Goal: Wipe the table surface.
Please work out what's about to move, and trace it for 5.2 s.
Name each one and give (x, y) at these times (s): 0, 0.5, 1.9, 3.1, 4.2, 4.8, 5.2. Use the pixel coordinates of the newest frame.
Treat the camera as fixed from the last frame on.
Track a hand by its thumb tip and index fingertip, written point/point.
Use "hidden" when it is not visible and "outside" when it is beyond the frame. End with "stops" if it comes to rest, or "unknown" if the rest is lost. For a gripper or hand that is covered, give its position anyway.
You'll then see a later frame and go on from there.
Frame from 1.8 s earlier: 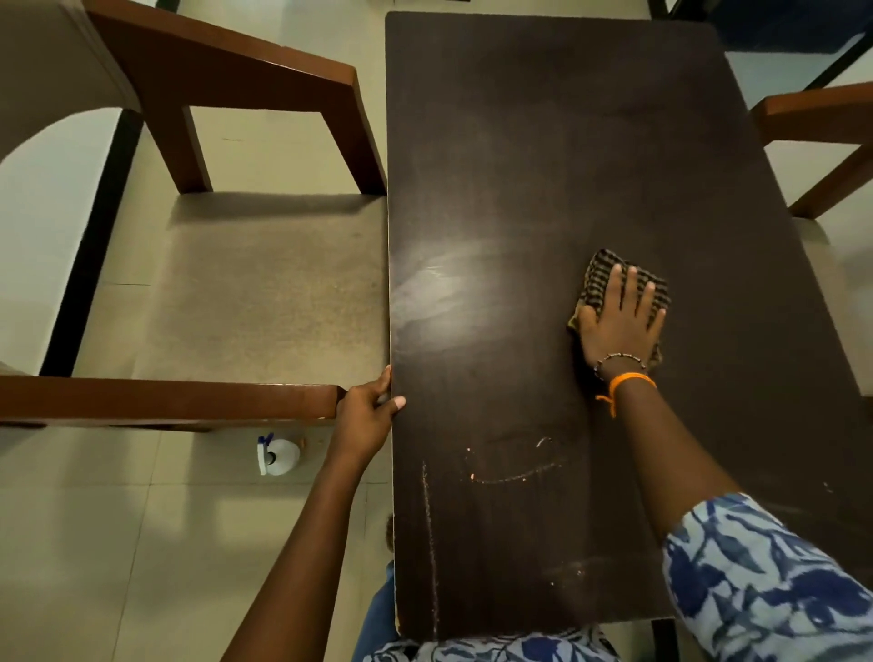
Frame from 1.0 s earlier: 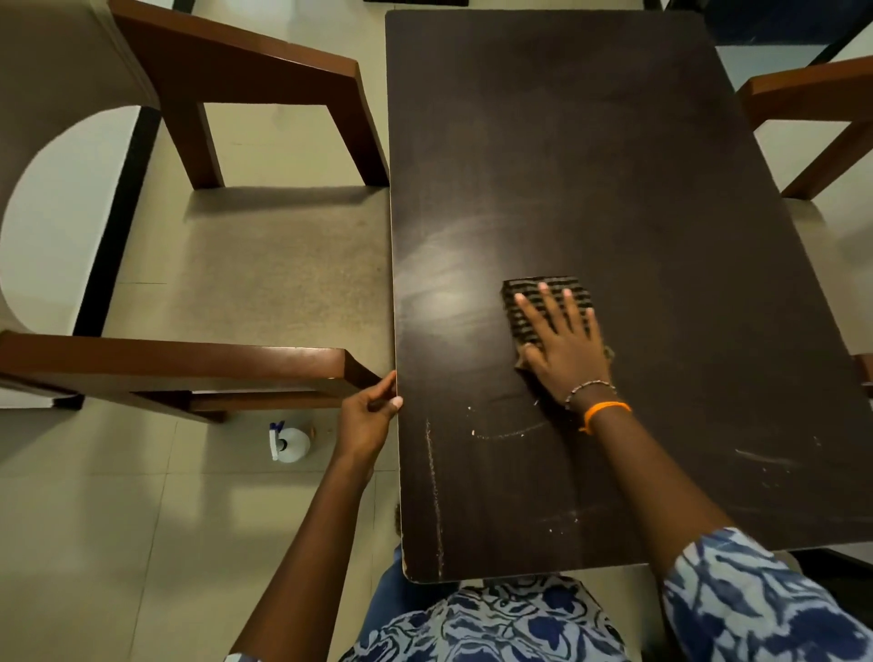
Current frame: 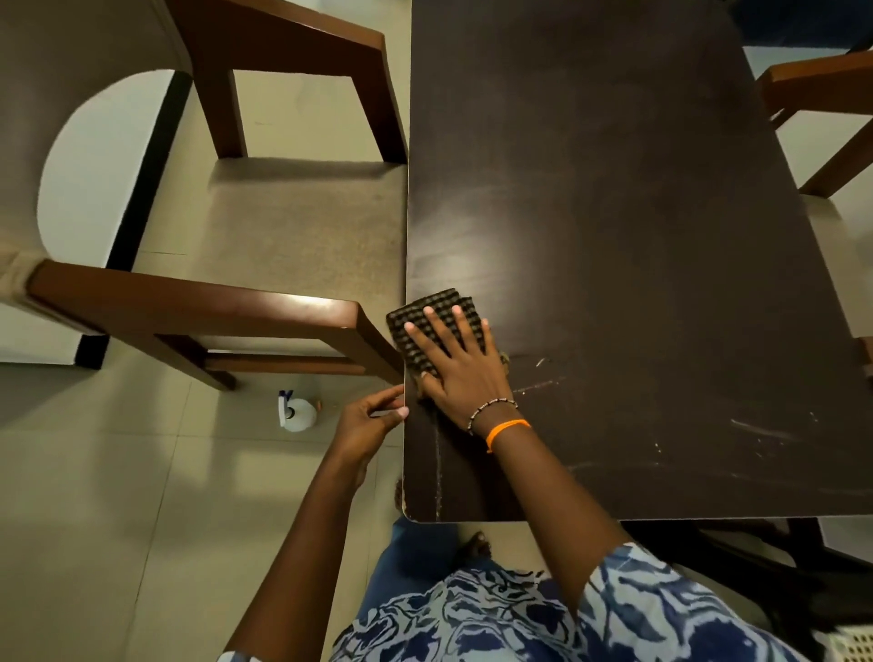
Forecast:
dark checkered rag: (441, 338) (635, 355) (430, 447) (464, 490) (631, 471) (856, 469) (654, 403)
left hand: (405, 412)/(403, 387) (405, 411)/(404, 396) (397, 494)/(398, 460) (422, 499)/(403, 461) (586, 498)/(587, 424) (618, 468)/(613, 365) (618, 456)/(616, 363)
right hand: (425, 371)/(413, 322) (598, 366)/(622, 324) (396, 487)/(392, 430) (452, 540)/(437, 487) (586, 487)/(602, 438) (811, 467)/(842, 433) (613, 424)/(625, 374)

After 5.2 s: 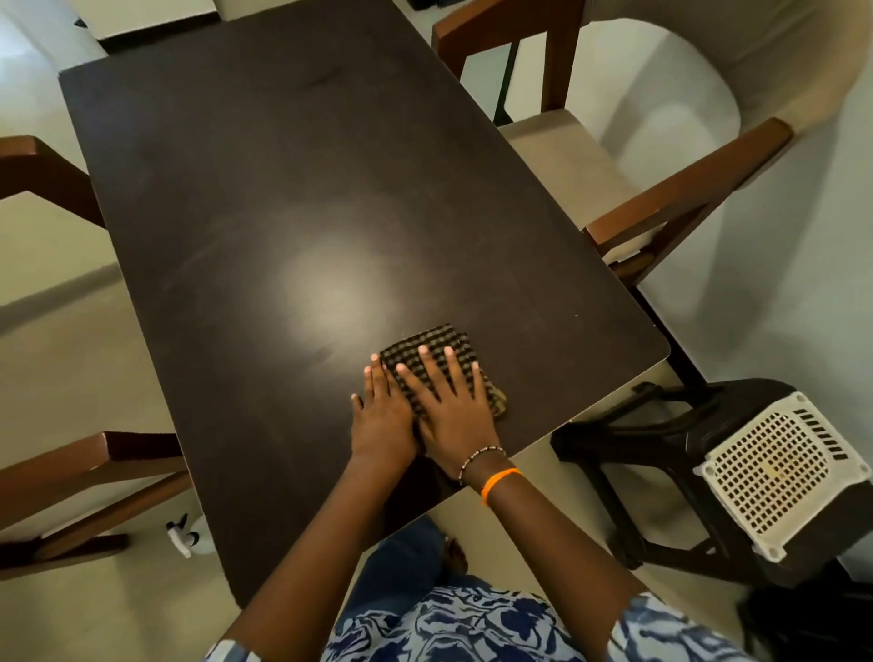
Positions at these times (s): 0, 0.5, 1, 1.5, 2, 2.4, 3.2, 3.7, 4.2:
dark checkered rag: (439, 374) (599, 295) (438, 307) (538, 248) (449, 167) (512, 152) (605, 287) (572, 387) (586, 379)
left hand: (429, 439)/(390, 356) (439, 415)/(398, 326) (441, 410)/(399, 323) (486, 351)/(416, 287) (504, 312)/(427, 258) (505, 314)/(427, 258) (553, 379)/(507, 336) (473, 482)/(442, 440) (434, 551)/(404, 498)
right hand: (414, 412)/(402, 362) (574, 305)/(581, 267) (421, 342)/(403, 301) (499, 266)/(510, 224) (432, 196)/(416, 161) (492, 171)/(485, 136) (590, 323)/(578, 283) (547, 432)/(541, 377) (575, 430)/(565, 372)

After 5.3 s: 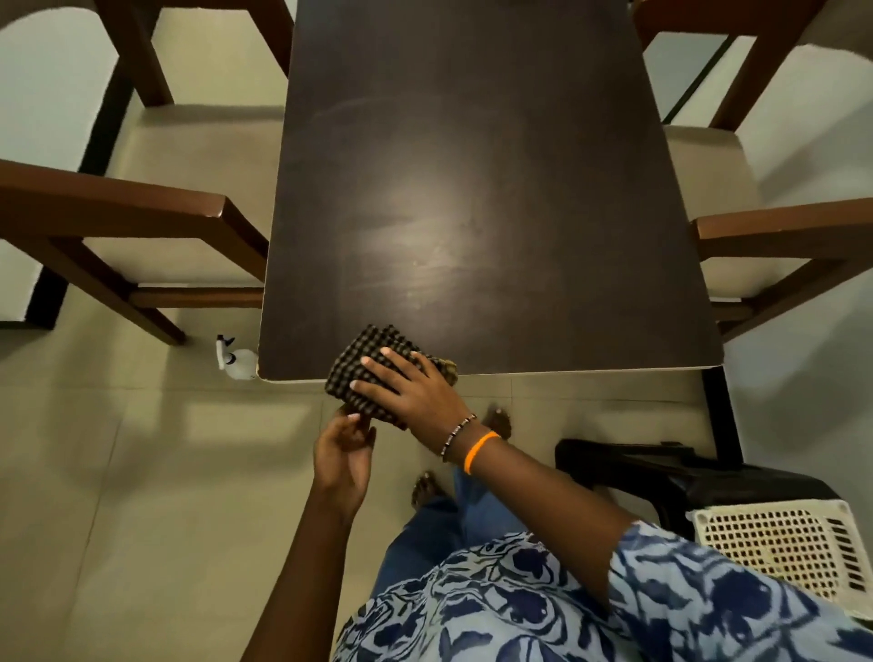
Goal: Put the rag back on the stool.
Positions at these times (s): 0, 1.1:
dark checkered rag: (382, 373) (767, 499)
left hand: (358, 416)/(371, 393) (769, 458)/(775, 467)
right hand: (393, 407)/(356, 378) (784, 517)/(776, 494)

